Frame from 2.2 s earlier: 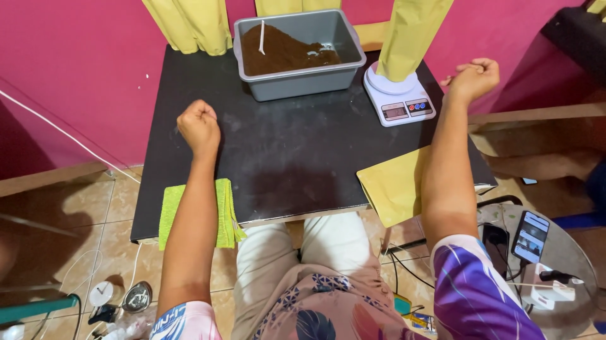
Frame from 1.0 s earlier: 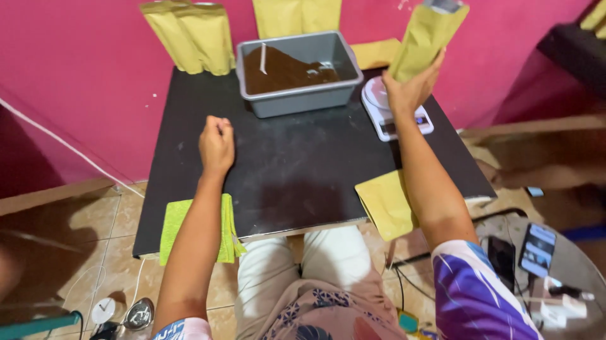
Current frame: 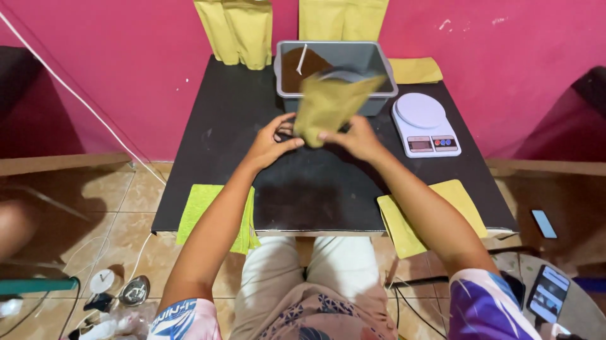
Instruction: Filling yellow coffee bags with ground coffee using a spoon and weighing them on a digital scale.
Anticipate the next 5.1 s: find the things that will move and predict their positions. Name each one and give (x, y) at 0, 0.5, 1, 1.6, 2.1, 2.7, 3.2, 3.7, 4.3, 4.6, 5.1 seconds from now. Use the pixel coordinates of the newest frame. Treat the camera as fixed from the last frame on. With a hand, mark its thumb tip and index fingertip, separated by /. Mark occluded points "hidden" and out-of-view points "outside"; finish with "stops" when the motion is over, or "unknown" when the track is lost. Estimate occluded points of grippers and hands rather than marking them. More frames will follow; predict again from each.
open yellow coffee bag: (329, 106) (322, 102) (311, 129) (351, 89) (309, 116) (362, 88) (322, 96) (298, 114) (322, 95) (312, 104) (292, 104)
left hand: (305, 145)/(296, 117) (305, 149)/(297, 121) (289, 130)/(302, 128) (267, 114)/(297, 122) (312, 165)/(305, 130) (299, 139)/(294, 121) (309, 154)/(299, 123) (312, 161)/(300, 130) (312, 141)/(281, 91) (344, 138)/(283, 83) (319, 110)/(284, 63)
right hand: (320, 140)/(325, 121) (316, 144)/(325, 122) (310, 162)/(318, 111) (330, 135)/(338, 116) (344, 137)/(334, 132) (333, 134)/(339, 117) (327, 145)/(326, 119) (317, 147)/(317, 126) (326, 136)/(332, 118) (352, 114)/(341, 102) (364, 58)/(363, 52)

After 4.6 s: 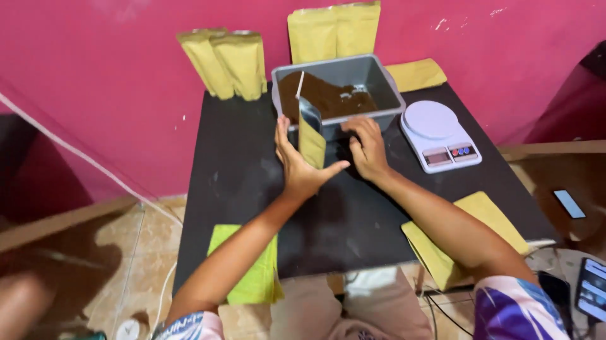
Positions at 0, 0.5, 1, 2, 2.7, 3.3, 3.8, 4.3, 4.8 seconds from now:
open yellow coffee bag: (312, 135) (292, 139) (274, 140) (284, 116) (282, 113) stops
white plastic spoon: (300, 85) (300, 85) (310, 83) (346, 54) (344, 53) (330, 87) (340, 64) (325, 58) (297, 81)
left hand: (350, 165)/(280, 119) (320, 142)/(278, 99) (300, 140)/(257, 107) (306, 115)/(281, 80) (309, 117)/(275, 79) (308, 113)/(266, 76) stops
right hand: (354, 138)/(341, 128) (360, 84)/(358, 78) (310, 68)/(313, 76) (361, 32)/(355, 43) (358, 32)/(353, 42) (330, 75)/(329, 82) (350, 45)/(347, 53) (338, 32)/(334, 43) (296, 77)/(297, 78)

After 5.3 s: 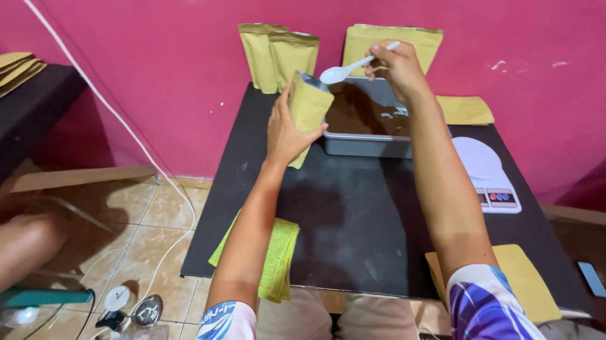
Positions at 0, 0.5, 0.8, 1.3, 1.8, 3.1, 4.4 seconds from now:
open yellow coffee bag: (307, 113) (298, 109) (290, 104) (358, 136) (355, 153) (368, 143) (372, 154)
white plastic spoon: (358, 64) (348, 91) (355, 95) stops
left hand: (323, 127)/(286, 86) (323, 126)/(277, 84) (309, 114)/(285, 84) (379, 167)/(329, 118) (316, 137)/(319, 132) (330, 165)/(338, 159) (325, 172)/(331, 162)
right hand: (375, 45)/(369, 53) (344, 89)/(346, 89) (383, 94)/(400, 60) (347, 202)/(361, 144) (351, 198)/(357, 165) (366, 180)/(373, 166) (367, 191)/(371, 175)

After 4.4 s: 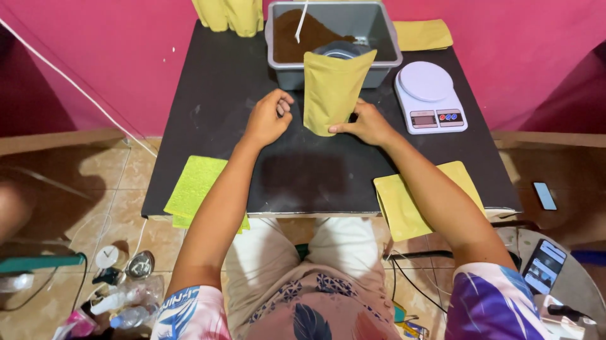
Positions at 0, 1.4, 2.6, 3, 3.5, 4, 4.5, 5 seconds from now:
open yellow coffee bag: (333, 91) (335, 85) (341, 77) (322, 98) (376, 61) (365, 65) (449, 42) (452, 41)
left hand: (286, 116)/(291, 104) (318, 129)/(298, 89) (318, 130)/(299, 86) (315, 145)/(313, 118) (315, 135)/(307, 95) (315, 128)/(306, 91) (311, 129)/(308, 99) (299, 114)/(295, 114)
right hand: (331, 132)/(335, 114) (334, 126)/(340, 112) (332, 124)/(346, 103) (341, 141)/(341, 86) (342, 110)/(356, 86) (358, 109)/(364, 86) (441, 81)/(453, 62) (479, 78)/(498, 54)

